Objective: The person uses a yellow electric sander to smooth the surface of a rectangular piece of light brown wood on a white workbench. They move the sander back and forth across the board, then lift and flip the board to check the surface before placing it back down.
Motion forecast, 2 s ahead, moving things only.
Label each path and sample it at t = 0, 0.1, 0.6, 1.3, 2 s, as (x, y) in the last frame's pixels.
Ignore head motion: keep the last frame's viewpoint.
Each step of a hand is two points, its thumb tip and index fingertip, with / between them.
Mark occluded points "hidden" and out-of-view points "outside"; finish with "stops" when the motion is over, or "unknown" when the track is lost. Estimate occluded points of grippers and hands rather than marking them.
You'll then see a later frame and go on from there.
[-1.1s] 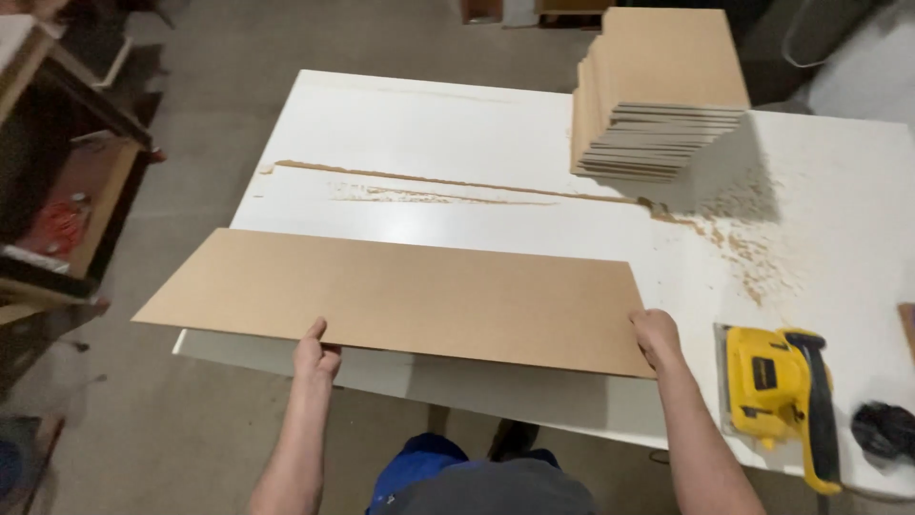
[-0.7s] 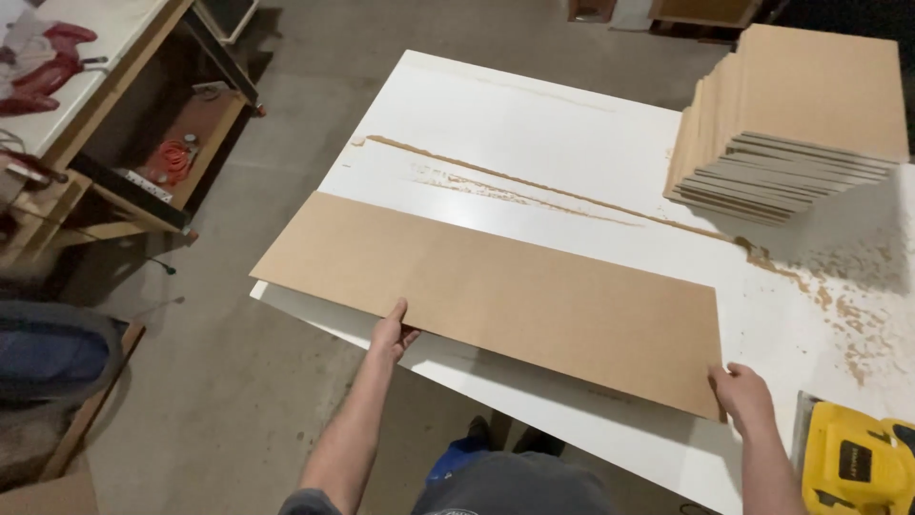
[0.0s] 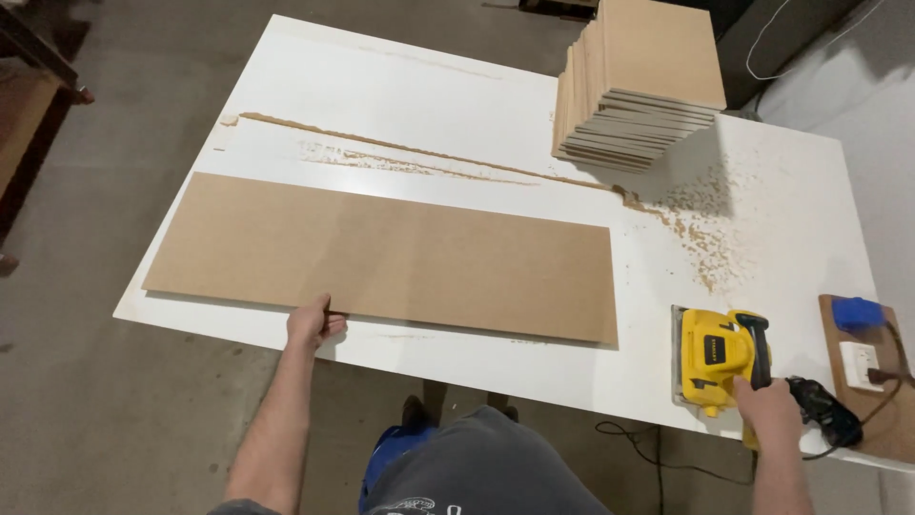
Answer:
yellow electric sander: (721, 359) (722, 361) (715, 357) (622, 296) (615, 257)
left hand: (329, 298)/(332, 313) (333, 301)/(335, 313) (452, 287)/(440, 243) (465, 311)/(447, 248) (465, 309)/(445, 247)
right hand: (734, 375)/(767, 394) (735, 373)/(756, 398) (720, 383)/(732, 395) (618, 286)/(656, 279) (601, 239)/(633, 237)

